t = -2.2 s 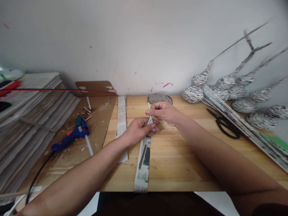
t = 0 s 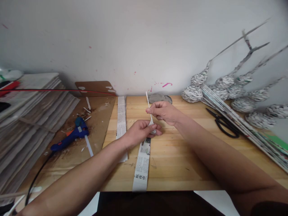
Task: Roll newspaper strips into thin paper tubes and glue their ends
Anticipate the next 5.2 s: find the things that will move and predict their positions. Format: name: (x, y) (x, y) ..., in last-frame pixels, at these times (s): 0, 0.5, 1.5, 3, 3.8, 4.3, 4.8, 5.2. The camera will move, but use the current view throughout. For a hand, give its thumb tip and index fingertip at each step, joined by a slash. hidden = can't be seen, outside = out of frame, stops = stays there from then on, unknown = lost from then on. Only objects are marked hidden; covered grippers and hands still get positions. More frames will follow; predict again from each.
newspaper strip / rolled paper tube: (145, 146) (145, 144) (144, 143) (153, 131) (153, 129) (152, 128) stops
right hand: (147, 110)/(153, 113) (147, 111)/(149, 115) (147, 110)/(149, 113) (148, 116)/(149, 117) (147, 110)/(153, 113) (164, 102)/(165, 103) (163, 102)/(166, 103) (164, 102)/(163, 97)

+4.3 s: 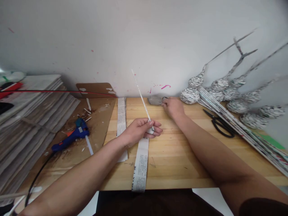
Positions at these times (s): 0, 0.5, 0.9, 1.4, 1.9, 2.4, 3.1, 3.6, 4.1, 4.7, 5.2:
newspaper strip / rolled paper tube: (152, 128) (152, 128) (151, 128) (151, 127) (152, 127) (153, 129) (153, 128) (153, 127) (153, 125) (153, 123) (153, 122)
right hand: (163, 104)/(163, 105) (161, 103)/(165, 105) (162, 104)/(162, 99) (150, 107)/(144, 107) (147, 113)/(145, 116) (146, 115)/(153, 114) (147, 115)/(151, 116) (146, 114)/(155, 113) (148, 115)/(152, 115) (148, 111)/(153, 113) (148, 110)/(146, 112)

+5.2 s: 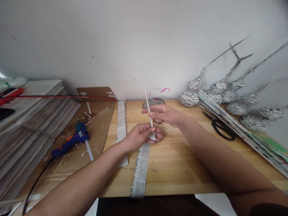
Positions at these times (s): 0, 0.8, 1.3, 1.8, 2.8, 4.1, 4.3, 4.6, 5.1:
newspaper strip / rolled paper tube: (152, 125) (153, 125) (153, 125) (153, 123) (153, 121) (154, 110) (152, 108) (151, 104) (153, 103)
right hand: (147, 114)/(146, 116) (148, 116)/(151, 119) (148, 117)/(150, 119) (149, 117)/(155, 118) stops

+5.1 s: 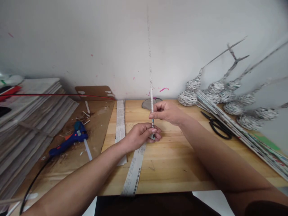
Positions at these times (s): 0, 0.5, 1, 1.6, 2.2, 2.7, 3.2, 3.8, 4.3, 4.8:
newspaper strip / rolled paper tube: (152, 102) (148, 97) (146, 101) (144, 97) (148, 91) (146, 89) (147, 84) (148, 79) (149, 75) (149, 74)
right hand: (149, 118)/(153, 117) (153, 107)/(155, 100) (154, 107)/(159, 109) (149, 108)/(142, 111) (146, 111)/(151, 114) (147, 112)/(151, 115) (148, 114)/(152, 116) (147, 116)/(153, 117) (148, 118)/(151, 118) (149, 115)/(153, 116)

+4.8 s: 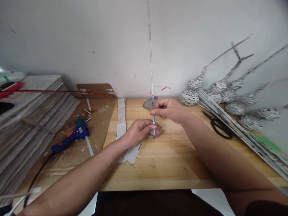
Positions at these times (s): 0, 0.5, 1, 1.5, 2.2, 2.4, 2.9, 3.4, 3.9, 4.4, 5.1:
newspaper strip / rolled paper tube: (152, 72) (152, 70) (155, 70) (159, 70) (159, 70) (159, 70) (159, 73) (164, 69) (164, 68) (181, 63) (188, 109)
left hand: (158, 126)/(161, 129) (159, 127)/(161, 130) (159, 127)/(162, 131) (158, 127)/(162, 130) (159, 127)/(162, 131) (158, 127)/(162, 131) (159, 128)/(162, 131) (159, 128)/(161, 130) (158, 128)/(160, 129) (155, 124)/(156, 123) (128, 99)/(128, 100)
right hand: (151, 113)/(155, 115) (152, 110)/(153, 112) (152, 108)/(155, 110) (152, 111)/(156, 112) (153, 114)/(156, 114) (153, 114)/(152, 114) (153, 111)/(153, 114) (155, 110)/(159, 111) (155, 110)/(157, 112) (156, 110)/(158, 107) (147, 102)/(150, 106)

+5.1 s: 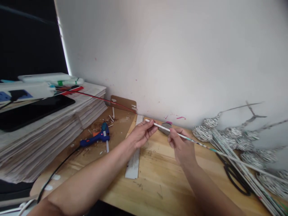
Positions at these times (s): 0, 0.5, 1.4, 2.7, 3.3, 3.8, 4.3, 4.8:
newspaper strip / rolled paper tube: (207, 148) (180, 176) (173, 178) (165, 185) (167, 184) (166, 185) (165, 186) (167, 184)
left hand: (154, 121)/(153, 122) (146, 117)/(148, 119) (136, 113)/(142, 119) (133, 111)/(141, 123) (143, 115)/(149, 118) (141, 114)/(146, 121) stops
right hand: (171, 130)/(171, 133) (164, 151)/(161, 138) (149, 146)/(151, 151) (149, 144)/(146, 153) (149, 141)/(148, 147) (147, 142)/(146, 149) (151, 142)/(147, 152) (151, 143)/(149, 151)

